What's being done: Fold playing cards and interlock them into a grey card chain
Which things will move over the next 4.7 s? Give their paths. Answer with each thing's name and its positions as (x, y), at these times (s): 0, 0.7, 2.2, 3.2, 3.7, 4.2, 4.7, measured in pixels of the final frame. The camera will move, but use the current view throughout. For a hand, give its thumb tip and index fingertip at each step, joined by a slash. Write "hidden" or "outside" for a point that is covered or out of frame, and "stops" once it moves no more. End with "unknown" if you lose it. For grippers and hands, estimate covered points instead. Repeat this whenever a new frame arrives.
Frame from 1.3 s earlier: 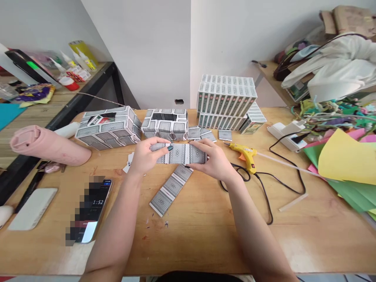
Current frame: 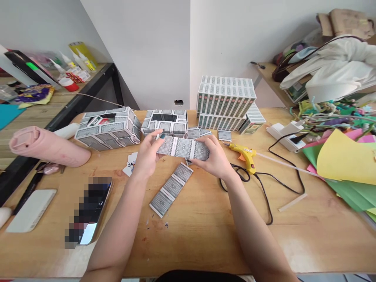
grey interlocked card chain: (183, 147) (175, 153) (176, 150) (192, 138) (189, 141) (187, 143) (185, 145)
left hand: (165, 139)/(164, 131) (163, 140)/(162, 135) (154, 136)/(158, 133) (144, 162)/(146, 148) (164, 154)/(165, 142) (150, 160)/(149, 151) (149, 150)/(147, 149)
right hand: (191, 160)/(194, 142) (178, 165)/(181, 148) (184, 164)/(189, 149) (197, 152)/(204, 141) (195, 154)/(202, 142) (193, 156)/(199, 144) (191, 158)/(197, 145)

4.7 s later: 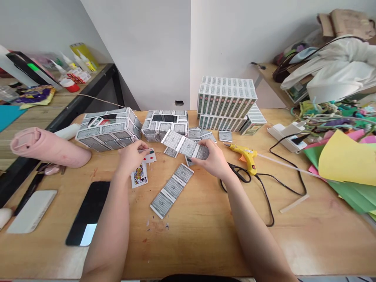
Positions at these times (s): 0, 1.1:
red diamonds playing card: (147, 155) (158, 157)
left hand: (150, 150)/(147, 150) (154, 145)/(154, 140)

